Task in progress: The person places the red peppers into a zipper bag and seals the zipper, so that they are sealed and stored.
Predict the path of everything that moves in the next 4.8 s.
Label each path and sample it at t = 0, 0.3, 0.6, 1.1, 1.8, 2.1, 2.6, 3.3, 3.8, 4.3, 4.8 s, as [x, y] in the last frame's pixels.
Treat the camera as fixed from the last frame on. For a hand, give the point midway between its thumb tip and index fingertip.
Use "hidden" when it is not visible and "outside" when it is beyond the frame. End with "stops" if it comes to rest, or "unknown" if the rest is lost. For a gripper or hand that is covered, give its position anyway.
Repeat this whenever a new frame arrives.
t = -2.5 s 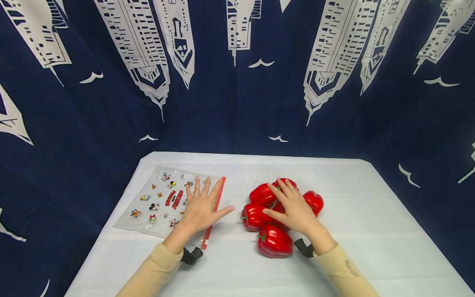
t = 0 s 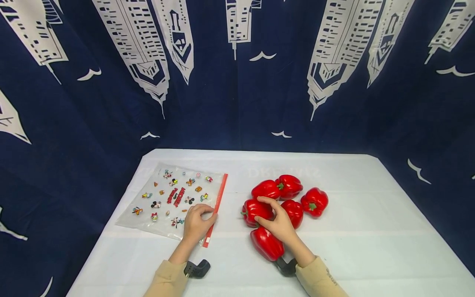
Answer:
clear zipper bag with cartoon prints: [175, 201] [175, 201] [176, 201] [176, 197] [182, 193] stops
red bell pepper: [257, 213] [257, 212] [257, 212] [257, 211] [252, 208] [250, 207] [250, 206] [252, 193] [240, 190] [231, 189] [232, 189]
left hand: [220, 212] [220, 212] [220, 213] [217, 205] [219, 192] stops
right hand: [262, 208] [263, 208] [262, 208] [264, 209] [263, 209] [262, 207] [261, 206] [266, 195] [255, 191] [243, 191] [243, 193]

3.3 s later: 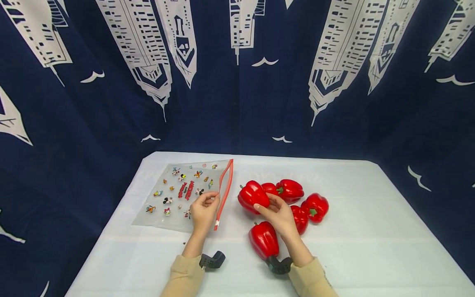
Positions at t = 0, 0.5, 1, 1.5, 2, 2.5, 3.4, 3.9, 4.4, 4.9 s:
red bell pepper: [253, 197] [241, 194] [232, 193] [233, 193] [230, 195] [228, 199] [229, 201] [228, 202] [228, 202] [224, 205]
right hand: [267, 199] [255, 196] [244, 195] [244, 197] [240, 199] [237, 199] [241, 199] [239, 202] stops

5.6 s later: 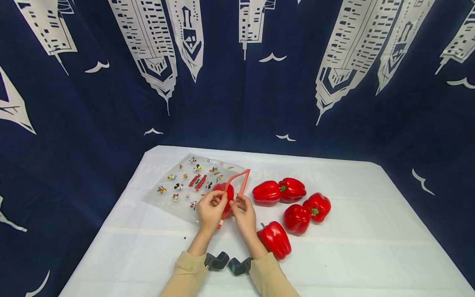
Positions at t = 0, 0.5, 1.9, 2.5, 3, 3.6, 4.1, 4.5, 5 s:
red bell pepper: [297, 219] [297, 219] [297, 219] [297, 219] [301, 216] [306, 214] stops
red bell pepper: [275, 240] [275, 238] [278, 236] [282, 237] [290, 236] [300, 237] [302, 239] stops
right hand: [240, 198] [237, 194] [231, 199] [235, 198] [252, 191] [276, 186] [278, 190] stops

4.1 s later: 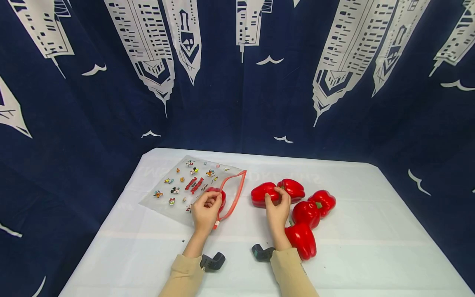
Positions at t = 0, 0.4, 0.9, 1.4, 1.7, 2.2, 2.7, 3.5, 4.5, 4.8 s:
red bell pepper: [265, 195] [266, 195] [263, 194] [253, 189] [250, 188] [242, 187] [237, 187] [234, 188] [227, 185] [226, 183]
right hand: [276, 192] [278, 192] [278, 191] [268, 187] [264, 186] [255, 186] [250, 186] [246, 185] [243, 183] [241, 183]

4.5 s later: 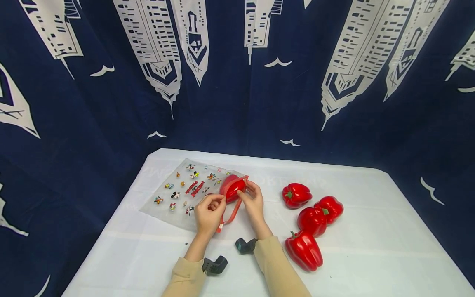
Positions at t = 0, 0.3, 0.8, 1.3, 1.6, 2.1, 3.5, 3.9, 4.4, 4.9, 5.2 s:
right hand: [248, 186] [246, 186] [243, 187] [245, 190] [250, 192] [263, 190] [322, 187] [335, 196] [334, 204] [325, 211] [325, 214]

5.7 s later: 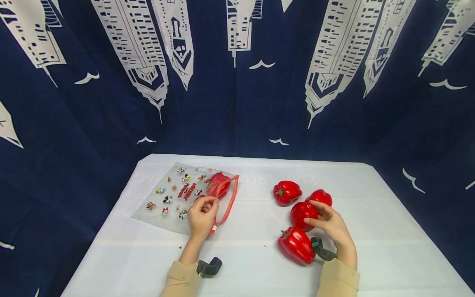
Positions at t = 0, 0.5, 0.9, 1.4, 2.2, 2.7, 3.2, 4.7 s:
red bell pepper: [304, 216] [307, 209] [308, 199] [294, 194] [255, 196] [242, 201] [237, 205] [229, 209]
right hand: [314, 209] [319, 201] [322, 191] [307, 187] [267, 187] [253, 192] [247, 196] [237, 206]

